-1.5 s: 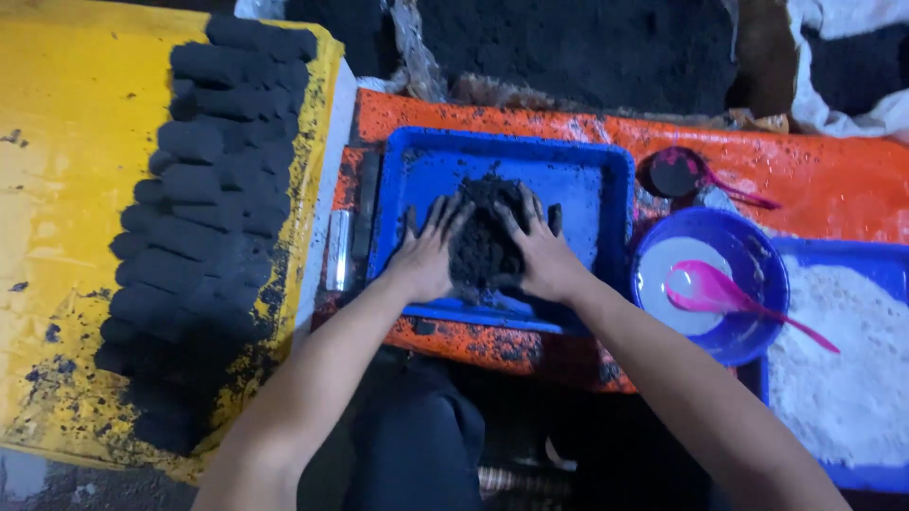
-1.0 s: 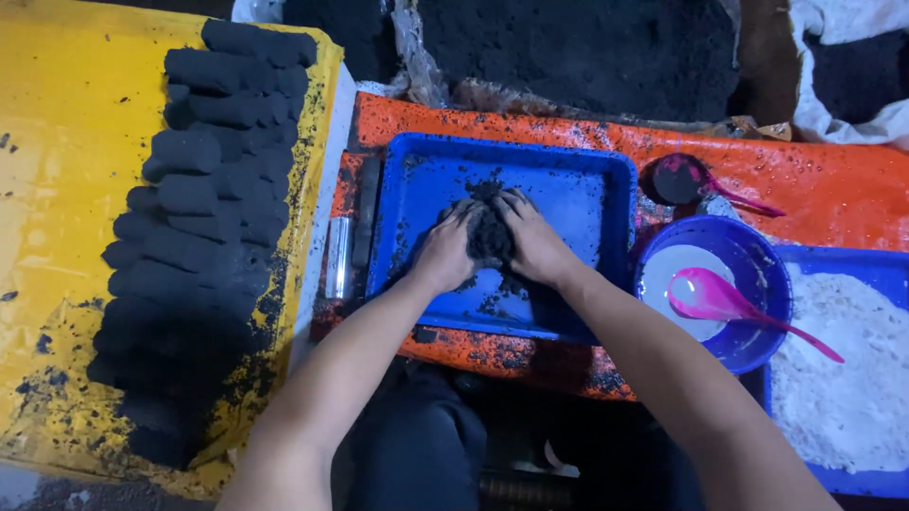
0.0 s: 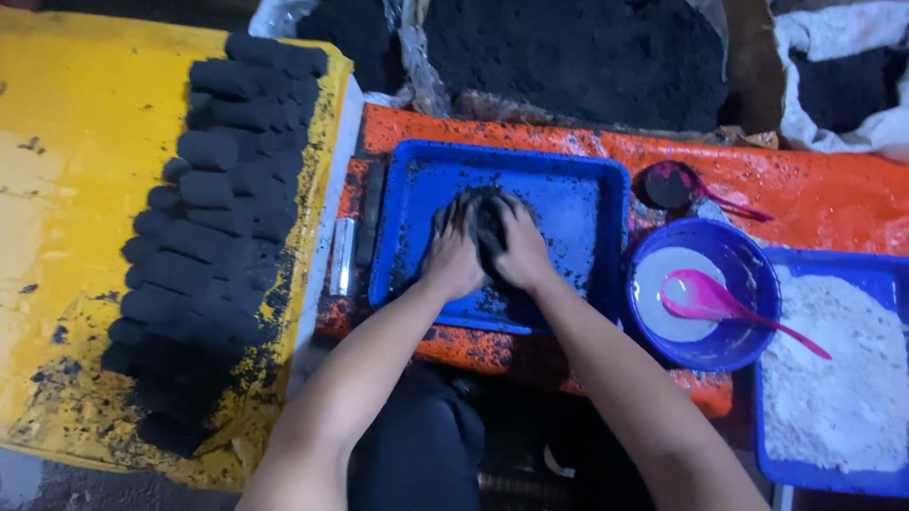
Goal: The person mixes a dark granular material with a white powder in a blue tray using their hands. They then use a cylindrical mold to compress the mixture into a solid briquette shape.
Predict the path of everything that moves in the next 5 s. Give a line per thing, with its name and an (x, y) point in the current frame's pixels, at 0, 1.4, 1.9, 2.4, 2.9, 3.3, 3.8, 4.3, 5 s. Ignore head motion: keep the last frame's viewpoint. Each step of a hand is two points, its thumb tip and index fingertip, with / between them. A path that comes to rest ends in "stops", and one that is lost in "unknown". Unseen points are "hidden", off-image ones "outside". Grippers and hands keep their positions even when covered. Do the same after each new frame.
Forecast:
black charcoal mixture: (489, 231) (482, 230) (482, 232) (488, 219) (489, 221) (489, 228) (489, 224) (485, 250) (490, 237)
left hand: (503, 268)/(475, 201) (465, 253)/(476, 206) (471, 253)/(477, 206) (491, 257)/(478, 199) (486, 235)/(480, 204) (504, 283)/(472, 196) (491, 242)/(486, 204) (500, 265)/(491, 224) (485, 251)/(485, 206)
right hand: (482, 231)/(489, 196) (493, 253)/(489, 205) (502, 261)/(481, 212) (470, 227)/(489, 190) (493, 239)/(492, 208) (516, 225)/(528, 186) (493, 212)/(486, 198) (486, 262)/(494, 219) (500, 253)/(503, 218)

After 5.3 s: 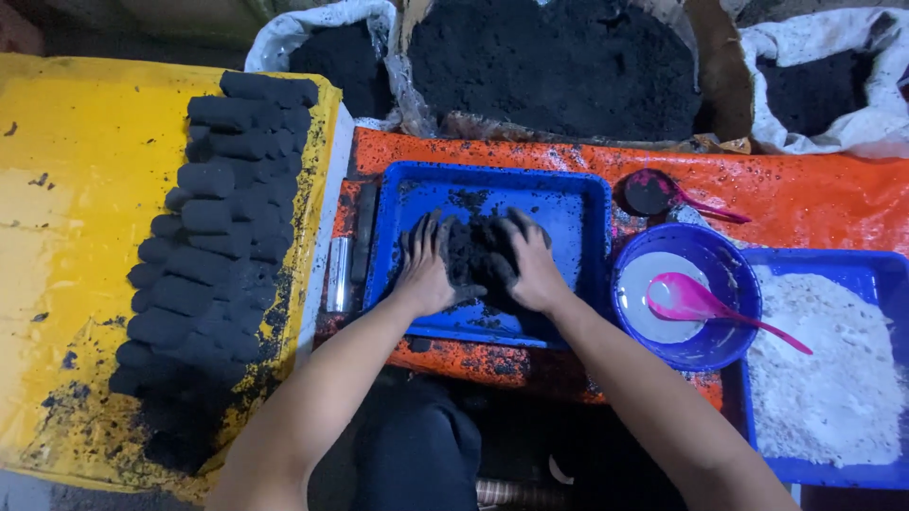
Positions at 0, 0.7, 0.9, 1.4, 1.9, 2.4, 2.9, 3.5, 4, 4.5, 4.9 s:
left hand: (461, 287)/(451, 213) (485, 284)/(475, 237) (489, 276)/(476, 235) (466, 243)/(469, 231) (458, 248)/(468, 221) (463, 262)/(477, 240) (476, 291)/(461, 217) (486, 281)/(474, 230) (479, 266)/(478, 227) (502, 281)/(459, 204) (485, 293)/(455, 212)
right hand: (491, 252)/(496, 219) (485, 243)/(493, 244) (490, 254)/(501, 249) (500, 245)/(508, 235) (498, 261)/(494, 219) (493, 259)/(483, 218) (484, 232)/(496, 206) (478, 256)/(481, 241) (488, 252)/(491, 220) (467, 219)/(472, 195) (479, 241)/(481, 209)

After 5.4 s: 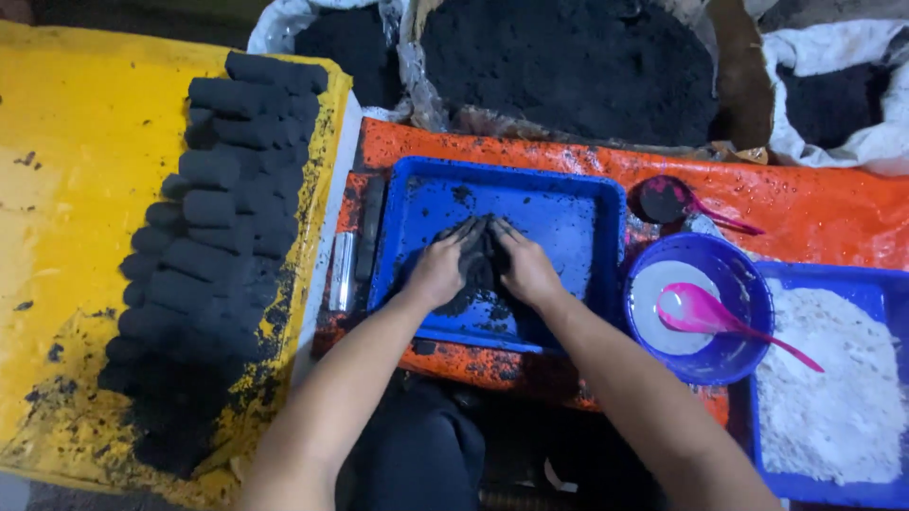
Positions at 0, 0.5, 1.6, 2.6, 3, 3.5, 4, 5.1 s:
left hand: (459, 263)/(470, 248) (481, 305)/(463, 228) (496, 304)/(438, 234) (487, 285)/(453, 209) (495, 226)/(490, 204) (506, 292)/(477, 212) (460, 303)/(481, 248) (487, 292)/(471, 220)
right hand: (501, 269)/(489, 228) (491, 271)/(492, 225) (499, 268)/(525, 219) (502, 251)/(489, 212) (488, 205)/(483, 193) (501, 237)/(508, 216) (484, 298)/(485, 241) (490, 242)/(507, 205)

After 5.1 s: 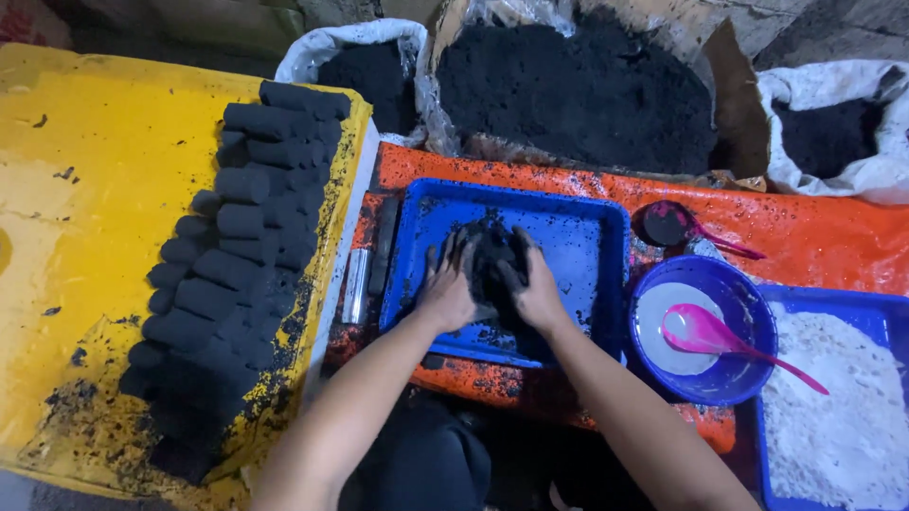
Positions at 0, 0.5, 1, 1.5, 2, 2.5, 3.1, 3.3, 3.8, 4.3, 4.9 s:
black charcoal mixture: (491, 267) (490, 260) (494, 272) (486, 263) (483, 266) (487, 285) (486, 276) (494, 258) (487, 267) (501, 275) (490, 270)
left hand: (495, 308)/(479, 239) (487, 292)/(487, 250) (491, 313)/(487, 244) (483, 280)/(481, 237) (491, 282)/(490, 239) (462, 313)/(479, 244) (489, 306)/(471, 236) (487, 266)/(472, 225) (475, 308)/(468, 239) (474, 311)/(471, 267) (481, 279)/(492, 254)
right hand: (497, 260)/(513, 225) (493, 279)/(501, 243) (489, 274)/(502, 238) (487, 271)/(491, 244) (491, 270)/(485, 246) (509, 320)/(492, 270) (507, 296)/(491, 254) (518, 246)/(523, 220) (494, 289)/(503, 233) (498, 287)/(528, 239) (490, 266)/(498, 246)

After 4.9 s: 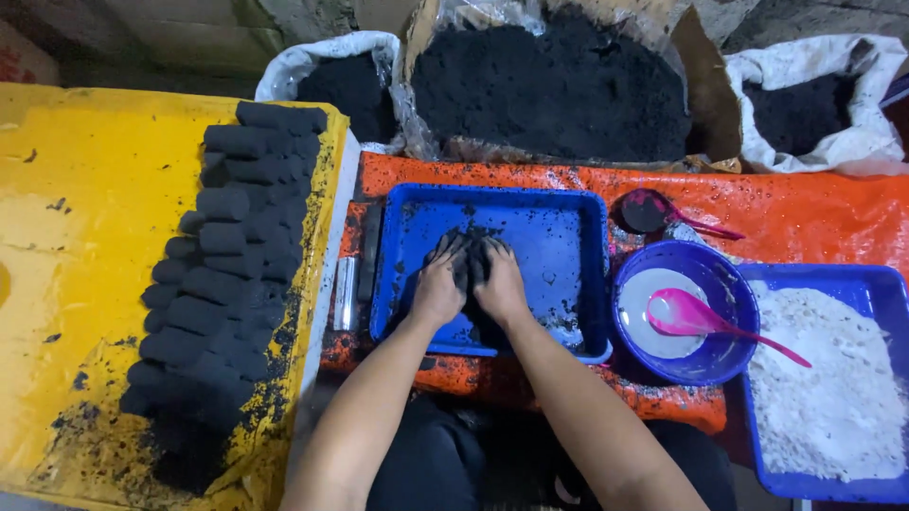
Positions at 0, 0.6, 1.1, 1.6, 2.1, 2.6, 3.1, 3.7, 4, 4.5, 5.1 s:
left hand: (465, 275)/(474, 250) (462, 293)/(464, 251) (456, 272)/(466, 247) (443, 248)/(445, 246) (459, 230)/(455, 247) (451, 238)/(445, 236) (448, 263)/(444, 263) (439, 272)/(441, 264) (449, 279)/(453, 255) (441, 263)/(448, 250) (436, 283)/(445, 247)
right hand: (471, 261)/(480, 242) (470, 283)/(467, 249) (478, 291)/(471, 244) (470, 246)/(468, 234) (463, 243)/(462, 243) (477, 251)/(484, 224) (477, 254)/(479, 250) (481, 290)/(479, 267) (486, 288)/(480, 261) (487, 284)/(471, 257) (501, 253)/(498, 236)

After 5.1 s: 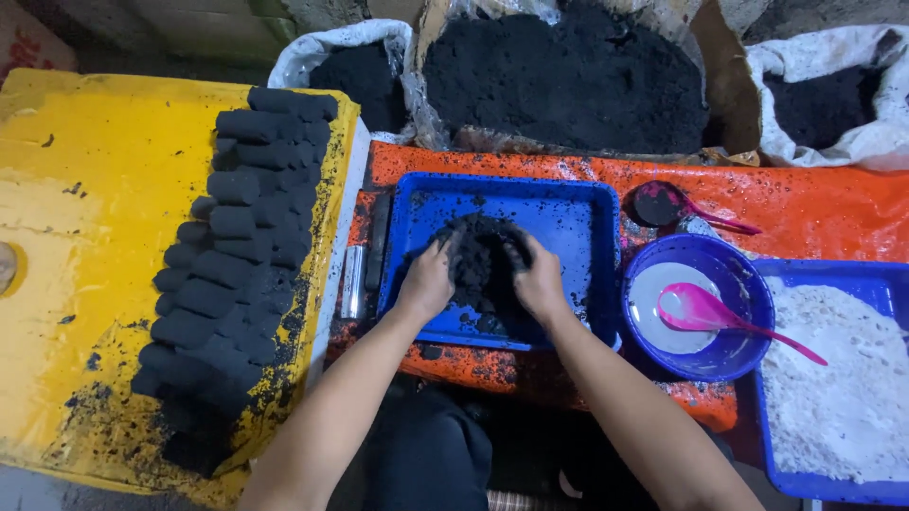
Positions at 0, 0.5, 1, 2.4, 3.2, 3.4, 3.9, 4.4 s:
left hand: (443, 274)/(453, 238) (461, 294)/(457, 245) (465, 282)/(472, 255) (459, 211)/(467, 211) (433, 318)/(448, 249) (448, 305)/(455, 239) (483, 299)/(474, 231) (464, 282)/(477, 243)
right hand: (509, 245)/(506, 227) (494, 260)/(500, 241) (504, 290)/(493, 262) (493, 220)/(490, 206) (492, 339)/(495, 263) (474, 303)/(485, 238) (492, 278)/(498, 249) (502, 294)/(490, 245)

